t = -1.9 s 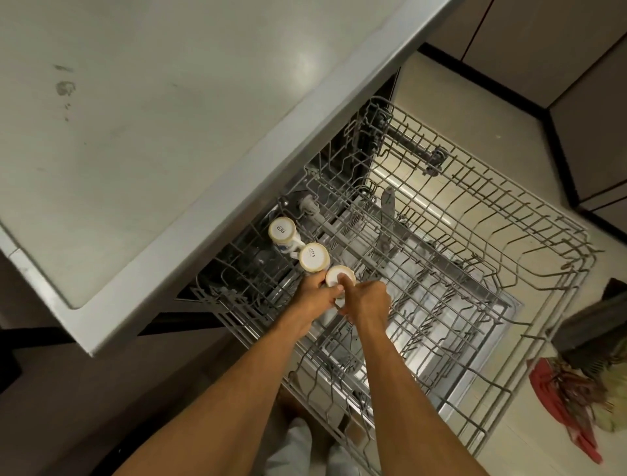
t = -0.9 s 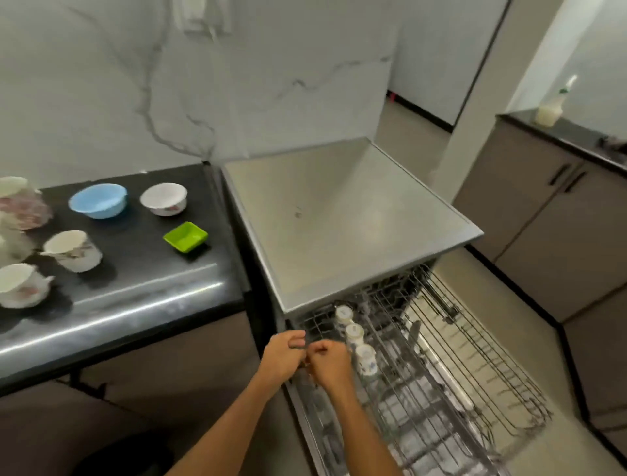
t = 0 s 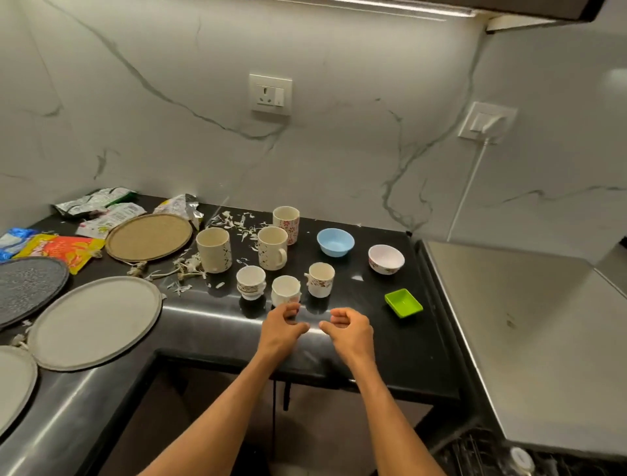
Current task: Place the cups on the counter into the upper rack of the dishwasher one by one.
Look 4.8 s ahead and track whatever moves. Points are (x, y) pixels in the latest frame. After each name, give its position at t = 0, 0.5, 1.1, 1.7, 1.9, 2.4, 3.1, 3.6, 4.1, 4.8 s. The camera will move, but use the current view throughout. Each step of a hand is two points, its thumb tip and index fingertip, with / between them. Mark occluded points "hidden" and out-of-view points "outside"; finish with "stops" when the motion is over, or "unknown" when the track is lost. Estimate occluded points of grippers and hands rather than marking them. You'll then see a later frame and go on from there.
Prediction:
small floral cup with gold-ringed base: (320, 280) (321, 277) (330, 282) (410, 347) (463, 388) outside outside outside outside outside
left hand: (309, 329)/(300, 306) (325, 303)/(313, 274) (329, 299)/(322, 279) (412, 371)/(400, 342) (469, 414)/(451, 382) outside outside outside outside outside
right hand: (321, 324)/(332, 314) (325, 294)/(338, 273) (325, 293)/(336, 280) (400, 356)/(417, 350) (458, 396)/(472, 392) outside outside outside outside outside

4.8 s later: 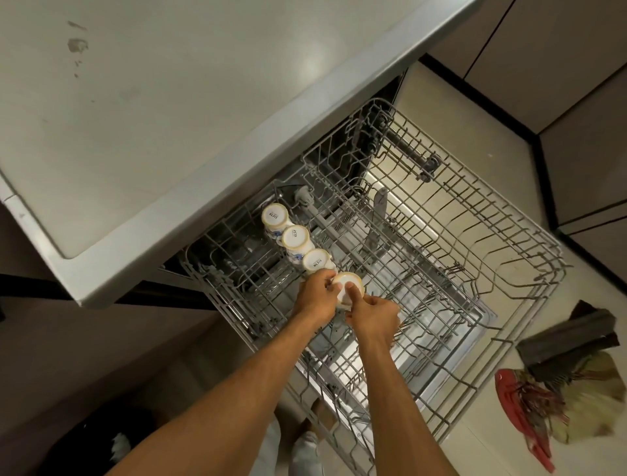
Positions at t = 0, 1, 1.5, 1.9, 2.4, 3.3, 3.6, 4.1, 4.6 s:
left hand: (339, 282)/(336, 273) (330, 301)/(328, 277) (230, 340)/(236, 304) outside outside outside outside unknown
right hand: (352, 280)/(352, 303) (343, 298)/(354, 305) (247, 337)/(242, 330) outside outside outside outside unknown

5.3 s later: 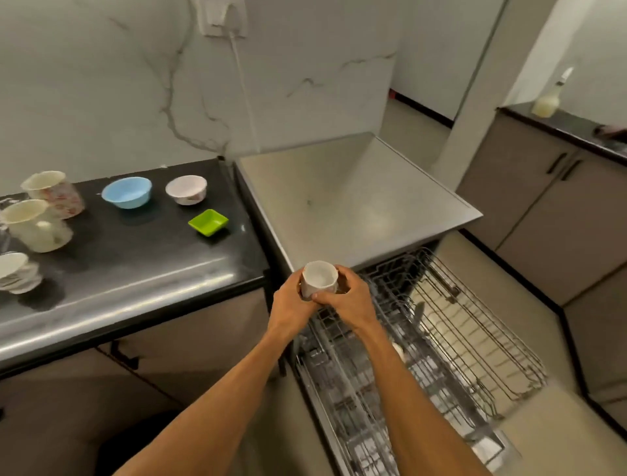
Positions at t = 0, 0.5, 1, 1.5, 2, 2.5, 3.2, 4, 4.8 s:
small white cup with pink flower: (319, 280) (414, 341) (415, 374) (410, 378) (406, 381) (407, 378) hidden hidden hidden
left hand: (327, 298)/(316, 270) (420, 352)/(395, 326) (420, 376)/(409, 371) (417, 372)/(409, 366) (409, 378)/(409, 370) (404, 371)/(405, 359) (321, 275)/(319, 273) (49, 308)/(49, 298) (22, 292)/outside
right hand: (312, 296)/(327, 269) (417, 361)/(428, 335) (415, 377)/(416, 379) (417, 373)/(412, 394) (412, 380)/(408, 395) (416, 378)/(420, 388) (330, 273)/(330, 285) (82, 295)/(88, 289) (31, 284)/(34, 255)

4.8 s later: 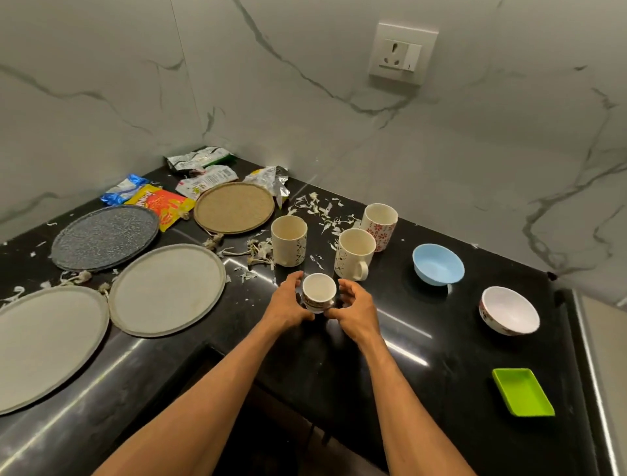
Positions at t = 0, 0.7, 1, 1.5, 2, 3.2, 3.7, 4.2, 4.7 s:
small white cup with dark patterned band: (318, 292) (323, 294) (342, 314) (391, 405) outside outside outside outside outside
left hand: (315, 320)/(302, 275) (320, 322)/(319, 282) (339, 342)/(336, 298) (390, 446)/(393, 383) outside outside outside outside outside
right hand: (323, 316)/(338, 284) (322, 317)/(331, 283) (337, 336)/(353, 304) (378, 436)/(404, 396) outside outside outside outside outside

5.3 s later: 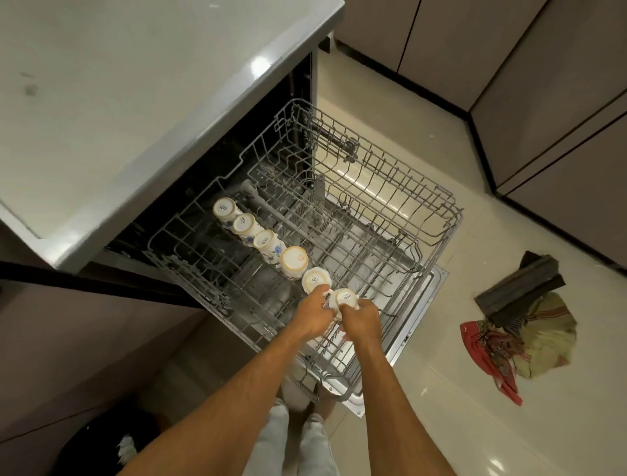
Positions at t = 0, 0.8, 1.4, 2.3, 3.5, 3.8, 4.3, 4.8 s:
cream mug with small dark motifs: outside outside outside outside outside outside outside (120, 241)
left hand: (334, 310)/(331, 287) outside outside outside outside outside outside (145, 269)/(125, 220)
right hand: (341, 305)/(351, 300) outside outside outside outside outside outside (156, 260)/(169, 220)

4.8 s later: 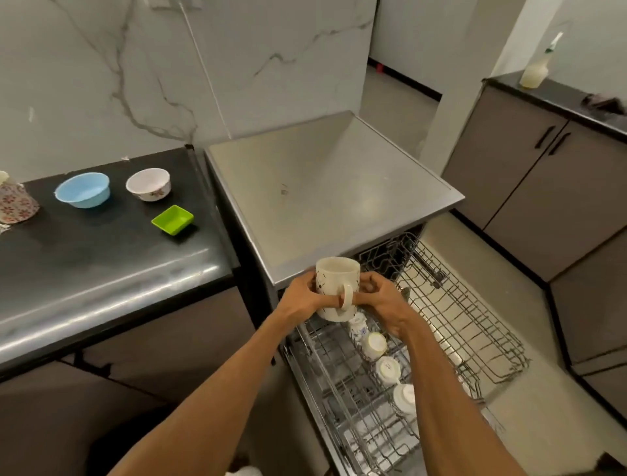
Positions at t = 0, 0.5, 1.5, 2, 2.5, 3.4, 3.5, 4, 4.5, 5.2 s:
cream mug with small dark motifs: (337, 287) (335, 310) (325, 307) (320, 309) (316, 309) (322, 301) (322, 301) (322, 301) hidden hidden
left hand: (345, 305)/(331, 276) (336, 303)/(316, 301) (321, 288)/(317, 291) (318, 290)/(312, 293) (310, 293)/(306, 293) (273, 302)/(278, 299) (252, 300)/(257, 296) (26, 311)/(29, 303) outside outside
right hand: (345, 302)/(350, 284) (340, 321)/(348, 302) (324, 303)/(331, 307) (320, 306)/(319, 314) (316, 309)/(316, 318) (279, 302)/(277, 309) (262, 302)/(257, 306) (42, 305)/(44, 303) outside outside

